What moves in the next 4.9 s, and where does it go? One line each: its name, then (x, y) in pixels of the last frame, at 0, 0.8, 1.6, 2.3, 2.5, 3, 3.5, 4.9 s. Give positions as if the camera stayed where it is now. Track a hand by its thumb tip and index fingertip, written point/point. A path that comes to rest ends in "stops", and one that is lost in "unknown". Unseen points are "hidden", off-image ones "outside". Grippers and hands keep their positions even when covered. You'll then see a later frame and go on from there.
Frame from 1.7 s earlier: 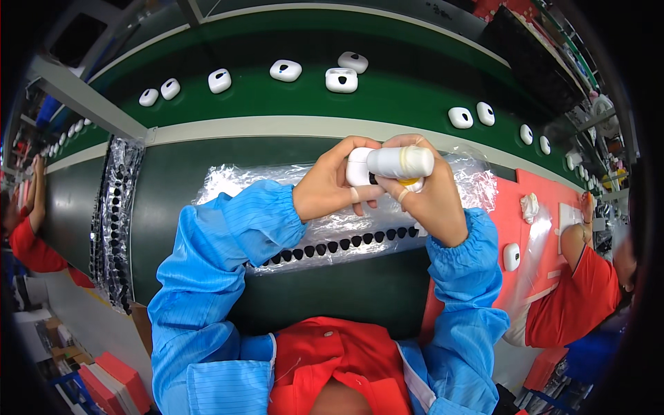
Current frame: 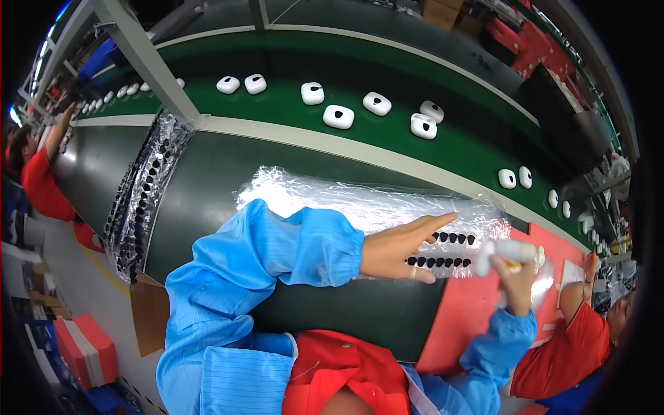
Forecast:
small white bottle with yellow label: (513, 252) (440, 210) (402, 190) (395, 170) (364, 179) (354, 171) (360, 175) (353, 192)
white earbud case: (483, 259) (380, 184) (367, 188) (350, 168) (336, 160) (301, 120) (340, 107) (340, 107)
left hand: (427, 275)/(451, 215) (391, 205)/(389, 167) (377, 218)/(389, 182) (368, 194)/(372, 167) (362, 192)/(368, 166) (316, 139)/(311, 124) (324, 139)/(319, 128) (324, 145)/(326, 136)
right hand: (493, 263)/(503, 251) (430, 228)/(436, 213) (388, 204)/(396, 178) (378, 189)/(400, 154) (362, 192)/(370, 165) (344, 184)/(355, 160) (349, 187)/(356, 166) (345, 206)/(351, 192)

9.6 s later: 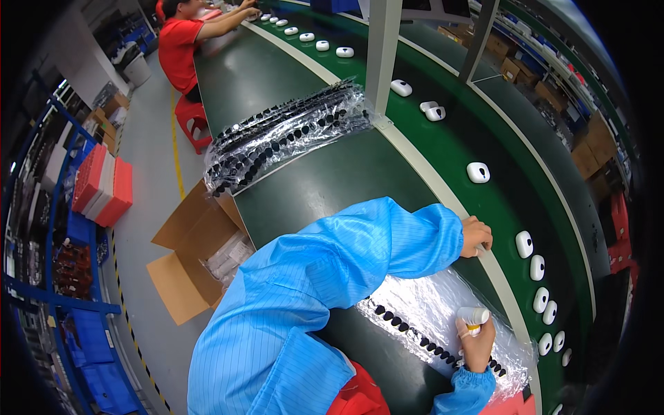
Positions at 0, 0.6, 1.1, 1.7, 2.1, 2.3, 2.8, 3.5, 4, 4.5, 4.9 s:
small white bottle with yellow label: (473, 316) (473, 318) (473, 314) hidden hidden hidden hidden (548, 337) (495, 328) (500, 336) (482, 329)
white earbud case: (433, 111) (433, 111) (433, 111) (433, 111) (433, 111) (433, 111) (433, 111) (433, 111) (433, 111) (481, 157) (488, 168)
right hand: (459, 323)/(471, 316) (458, 325)/(470, 316) (461, 323)/(471, 313) (481, 283)/(494, 269) (475, 279)/(485, 268) (462, 287)/(473, 278) (463, 301)/(473, 283) (526, 342)/(540, 334) (478, 341)/(488, 334) (484, 347)/(492, 337) (469, 340)/(473, 331)

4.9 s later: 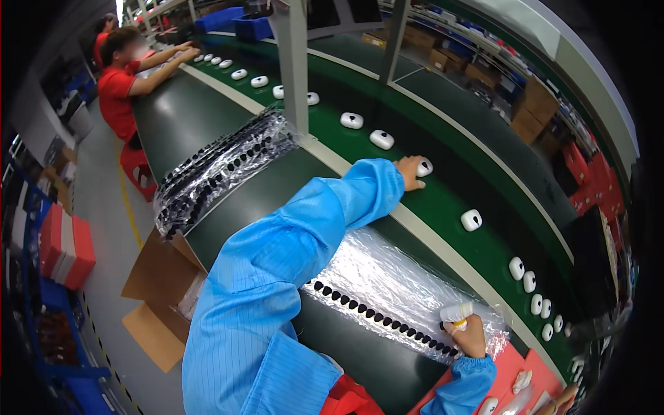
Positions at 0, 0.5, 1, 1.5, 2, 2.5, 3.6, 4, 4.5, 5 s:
small white bottle with yellow label: (456, 313) (460, 314) (456, 315) (444, 315) (443, 315) (447, 314) (444, 316) (442, 317) (438, 319) (409, 285)
white earbud case: (423, 167) (403, 171) stops
left hand: (423, 186)/(422, 159) (408, 334)/(412, 326) (407, 332)/(412, 326) (407, 333)/(411, 327) (409, 333)/(411, 327) (412, 332)/(415, 326) (406, 335)/(412, 328) (405, 335)/(408, 328) (401, 336)/(405, 329) (376, 309)/(388, 303)
right hand: (446, 327)/(448, 318) (449, 327)/(452, 320) (445, 324)/(452, 319) (434, 324)/(443, 313) (434, 325)/(442, 315) (436, 323)/(444, 314) (434, 325)/(443, 315) (432, 326)/(441, 315) (430, 328)/(439, 317) (401, 300)/(411, 290)

